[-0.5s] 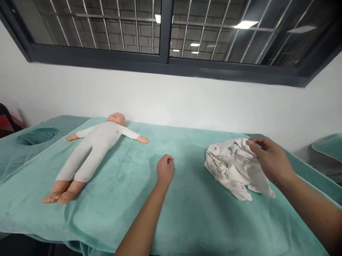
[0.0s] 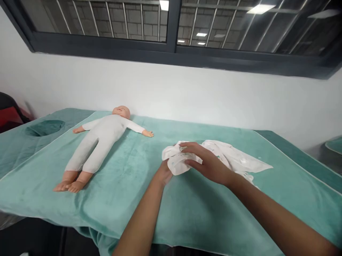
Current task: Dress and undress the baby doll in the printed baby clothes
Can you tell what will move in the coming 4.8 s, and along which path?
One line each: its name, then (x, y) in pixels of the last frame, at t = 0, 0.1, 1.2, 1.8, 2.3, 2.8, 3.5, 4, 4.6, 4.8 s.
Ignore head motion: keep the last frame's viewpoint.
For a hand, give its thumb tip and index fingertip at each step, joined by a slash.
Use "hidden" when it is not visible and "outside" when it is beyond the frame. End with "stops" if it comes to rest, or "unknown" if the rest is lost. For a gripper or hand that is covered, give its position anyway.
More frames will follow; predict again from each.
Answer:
white baby shirt with teal print: (195, 155) (189, 153) hidden (157, 171) (154, 195) (164, 213) (186, 223) outside (195, 194) (193, 198)
left hand: (181, 156)/(181, 147) (172, 150)/(175, 145) (187, 153)/(186, 145) (152, 150)/(151, 144) (154, 156)/(161, 141) (176, 174)/(176, 160) (164, 189)/(149, 199) (167, 242)/(154, 227) (134, 173)/(146, 171) (164, 191)/(145, 201)

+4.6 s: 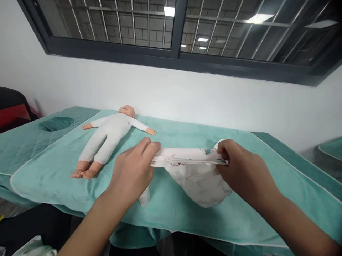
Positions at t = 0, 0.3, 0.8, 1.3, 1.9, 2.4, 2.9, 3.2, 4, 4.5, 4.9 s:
white baby shirt with teal print: (195, 174) (193, 177) (191, 184) (175, 193) (175, 153) (175, 151) stops
left hand: (146, 158)/(155, 156) (171, 170)/(156, 177) (139, 156)/(138, 154) (146, 153)/(136, 150) (155, 129)/(155, 128) (170, 140)/(169, 132) (169, 139)/(167, 132) (168, 140)/(165, 135) (168, 141)/(164, 135) (167, 143)/(163, 137) (167, 147)/(161, 140)
right hand: (225, 160)/(222, 157) (231, 162)/(211, 149) (238, 165)/(220, 159) (220, 154)/(217, 155) (195, 138)/(194, 133) (179, 141)/(182, 132) (178, 140)/(183, 132) (177, 140)/(182, 134) (177, 140)/(181, 135) (178, 142)/(175, 138) (172, 146)/(175, 139)

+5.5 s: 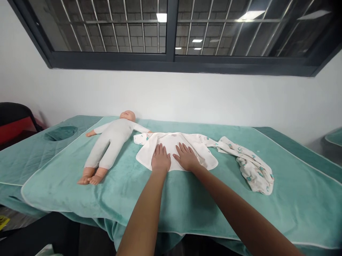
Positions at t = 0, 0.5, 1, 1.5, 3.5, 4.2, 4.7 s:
baby doll with white cloth body: (114, 135) (114, 135) (114, 135) (114, 135) (114, 123) (181, 144) (182, 147)
left hand: (169, 154)/(164, 146) (139, 143)/(131, 139) (135, 135)/(135, 138) (134, 143)/(135, 134) (109, 124)/(115, 126) (178, 147)/(178, 146) (163, 145)/(164, 147)
right hand: (174, 155)/(176, 146) (165, 151)/(168, 142) (155, 145)/(160, 138) (152, 156)/(156, 144) unknown

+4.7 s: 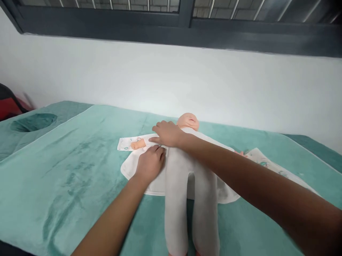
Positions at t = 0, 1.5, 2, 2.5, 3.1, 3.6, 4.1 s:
white baby shirt with teal print: (168, 169) (158, 165) (168, 166) (179, 169) (198, 169) (196, 169) (202, 170)
baby doll with white cloth body: (190, 160) (191, 163) (189, 159) (185, 160) (172, 160) (176, 162) (177, 164)
left hand: (162, 153)/(164, 155) (149, 141)/(150, 139) (148, 137)/(146, 139) (149, 134)/(149, 137) (181, 129)/(178, 133) (177, 144)/(170, 135) (204, 151)/(204, 142)
right hand: (152, 139)/(158, 135) (164, 134)/(168, 135) (203, 120)/(207, 130) (198, 128)/(192, 135) (182, 135)/(177, 134) (191, 134)/(190, 140) (220, 143)/(219, 156)

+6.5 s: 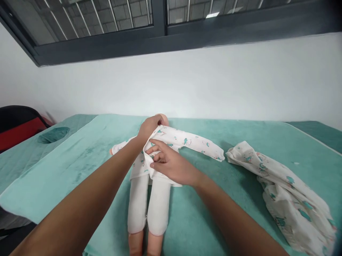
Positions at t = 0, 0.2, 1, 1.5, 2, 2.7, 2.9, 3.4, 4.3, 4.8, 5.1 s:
white baby shirt with teal print: (165, 153) (158, 157) (134, 151) (126, 150) (108, 152) (123, 153) (119, 152) (116, 170) stops
white baby pants with teal print: (289, 196) (289, 196) (289, 196) (289, 196) (289, 196) (289, 196) (289, 196) (272, 176) (128, 211) outside outside
right hand: (152, 164)/(148, 142) (163, 150)/(159, 153) (163, 134)/(163, 131) (159, 126)/(163, 130) (155, 158)/(156, 141) (185, 183)/(173, 166) (180, 184)/(167, 167) (249, 193)/(257, 178) (128, 175)/(120, 155) unknown

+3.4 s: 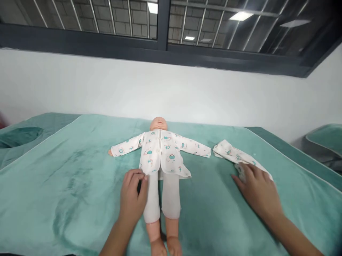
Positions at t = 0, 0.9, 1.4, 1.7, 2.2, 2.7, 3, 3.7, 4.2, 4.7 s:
white baby pants with teal print: (243, 162) (165, 192) (126, 252) outside outside outside outside outside outside outside
left hand: (144, 178)/(146, 181) (140, 183)/(147, 170) (74, 152)/(83, 153) unknown
right hand: (232, 175)/(235, 164) (161, 163)/(151, 148) (133, 242)/(165, 222) (228, 131)/(207, 173) (155, 229)/(157, 222) (166, 197)/(158, 202) unknown

